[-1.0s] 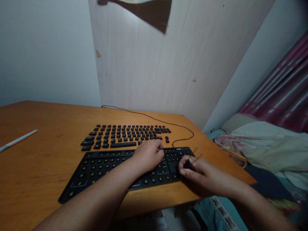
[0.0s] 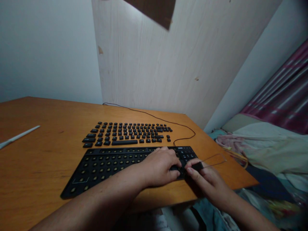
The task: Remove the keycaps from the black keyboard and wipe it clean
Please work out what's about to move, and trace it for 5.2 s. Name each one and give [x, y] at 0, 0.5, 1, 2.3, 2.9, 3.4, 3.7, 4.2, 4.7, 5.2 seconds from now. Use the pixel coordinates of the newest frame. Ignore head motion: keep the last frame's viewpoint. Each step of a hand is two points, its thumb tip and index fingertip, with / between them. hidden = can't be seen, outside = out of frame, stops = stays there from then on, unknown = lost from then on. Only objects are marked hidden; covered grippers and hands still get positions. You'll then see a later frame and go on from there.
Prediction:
black-handled wire keycap puller: [198, 167] [195, 163] [199, 170] [202, 167] [199, 164] [197, 169] [191, 159] [193, 162] stops
right hand: [190, 170]/[186, 172] [187, 168]/[185, 171] [191, 175]/[187, 174] [194, 160]/[196, 173] [194, 170]/[191, 166] [194, 175]/[188, 170] [189, 165]/[184, 163] [190, 170]/[187, 167] [189, 172]/[184, 168] [189, 170]/[183, 168]

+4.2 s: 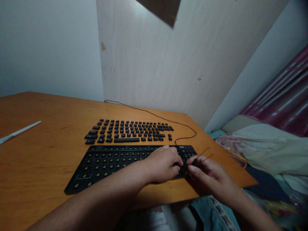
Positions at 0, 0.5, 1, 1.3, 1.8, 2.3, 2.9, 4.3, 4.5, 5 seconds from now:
black-handled wire keycap puller: [195, 162] [195, 165] [195, 163] [202, 172] [203, 167] [199, 165] [195, 163] [204, 161] [203, 159] [194, 154]
black arrow keycap: hidden hidden hidden hidden hidden hidden hidden [186, 168] [185, 164] [177, 151]
left hand: [179, 169]/[184, 168] [179, 169]/[184, 169] [178, 169]/[182, 171] [178, 169]/[185, 172] [177, 168]/[184, 169] [176, 168]/[184, 171] [177, 167]/[182, 170] [178, 169]/[185, 167] [182, 170]/[184, 164] [176, 157]/[179, 157]
right hand: [192, 169]/[189, 166] [191, 171]/[186, 167] [191, 169]/[185, 167] [198, 177]/[190, 178] [199, 171]/[191, 171] [193, 169]/[187, 170] [184, 164]/[185, 169] [191, 159]/[195, 165] [190, 156]/[193, 161] [182, 152]/[180, 153]

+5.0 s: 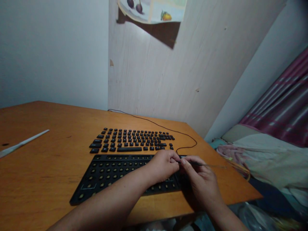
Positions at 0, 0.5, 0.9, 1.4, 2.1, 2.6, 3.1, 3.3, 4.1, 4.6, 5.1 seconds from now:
black-handled wire keycap puller: [196, 164] [191, 166] [191, 165] [186, 145] [182, 148] [181, 147] [181, 147] [181, 147] [181, 147] [186, 144] [198, 139]
black arrow keycap: [179, 161] [178, 158] [179, 158] [177, 145] [175, 148] stops
left hand: [179, 167]/[181, 167] [178, 162]/[178, 158] [176, 158]/[178, 155] [169, 147]/[168, 143] [165, 141]/[164, 140] [167, 142]/[164, 141] [166, 142]/[165, 141] [167, 142]/[165, 141] [166, 142]/[164, 141] [167, 143]/[165, 142] [171, 157]/[171, 153]
right hand: [184, 162]/[183, 163] [182, 164]/[180, 157] [183, 163]/[179, 158] [179, 147]/[179, 146] [177, 150]/[175, 148] [175, 150]/[173, 148] [176, 150]/[174, 148] [175, 150]/[174, 148] [175, 150]/[173, 148] [178, 144]/[176, 142] [191, 137]/[190, 139]

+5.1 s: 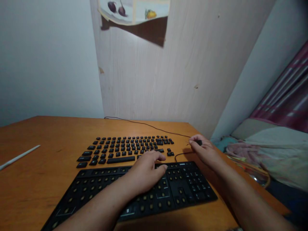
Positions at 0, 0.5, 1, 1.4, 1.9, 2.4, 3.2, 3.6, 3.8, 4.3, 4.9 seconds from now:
black-handled wire keycap puller: [198, 142] [206, 156] [208, 181] [205, 184] [199, 188] [198, 187] [206, 191] [205, 192] [216, 184] [205, 174] [192, 173]
black arrow keycap: [189, 198] [189, 198] [189, 198] [189, 198] [189, 198] [189, 198] [189, 200] [189, 198] [196, 193] [185, 181] [173, 176]
left hand: [166, 167]/[166, 162] [179, 194]/[171, 167] [179, 206]/[172, 170] [179, 207]/[171, 170] [179, 208]/[172, 171] [180, 210]/[172, 171] [182, 217]/[172, 169] [182, 218]/[172, 170] [181, 217]/[172, 170] [184, 203]/[178, 172] [174, 182]/[177, 186]
right hand: [190, 141]/[189, 143] [197, 160]/[196, 160] [197, 185]/[198, 189] [193, 189]/[195, 192] [189, 191]/[189, 193] [191, 192]/[190, 192] [194, 191]/[197, 192] [193, 193]/[198, 193] [199, 184]/[204, 187] [190, 172]/[194, 177] [181, 171]/[180, 174]

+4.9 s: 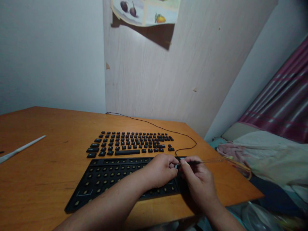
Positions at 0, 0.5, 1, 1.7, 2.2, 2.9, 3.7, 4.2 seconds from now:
black-handled wire keycap puller: [193, 163] [194, 165] [185, 168] [186, 165] [184, 166] [194, 155] [186, 150] [181, 151]
black arrow keycap: [176, 166] [174, 159] [174, 160] [174, 158] [173, 160] [181, 152] [176, 150] [173, 151]
left hand: [177, 172]/[179, 175] [177, 165]/[182, 162] [174, 166]/[184, 163] [173, 160]/[174, 156] [172, 161]/[172, 159] [171, 155]/[171, 149] [163, 146]/[162, 143] [163, 145]/[162, 144]
right hand: [184, 161]/[183, 164] [186, 161]/[181, 155] [177, 165]/[175, 161] [179, 164]/[177, 160] [175, 165]/[174, 160] [185, 156]/[183, 153] [180, 152]/[179, 150] [175, 155]/[175, 153]

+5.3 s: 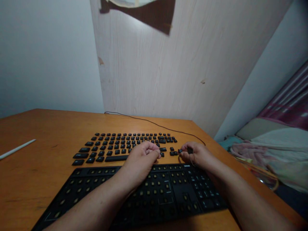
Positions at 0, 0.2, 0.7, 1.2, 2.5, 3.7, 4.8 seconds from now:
black-handled wire keycap puller: [190, 151] [190, 150] [189, 149] [188, 151] [189, 150] [193, 153] [210, 156]
left hand: [161, 152]/[160, 152] [160, 152]/[160, 152] [160, 152]/[160, 153] [161, 154]/[160, 155] [161, 154]/[161, 155] [165, 173]/[166, 169] outside/[164, 169]
right hand: [183, 155]/[183, 154] [183, 153]/[184, 153] [182, 152]/[182, 152] [182, 154]/[179, 153] [184, 153]/[179, 150] [191, 157]/[188, 157] [204, 156]/[200, 154]

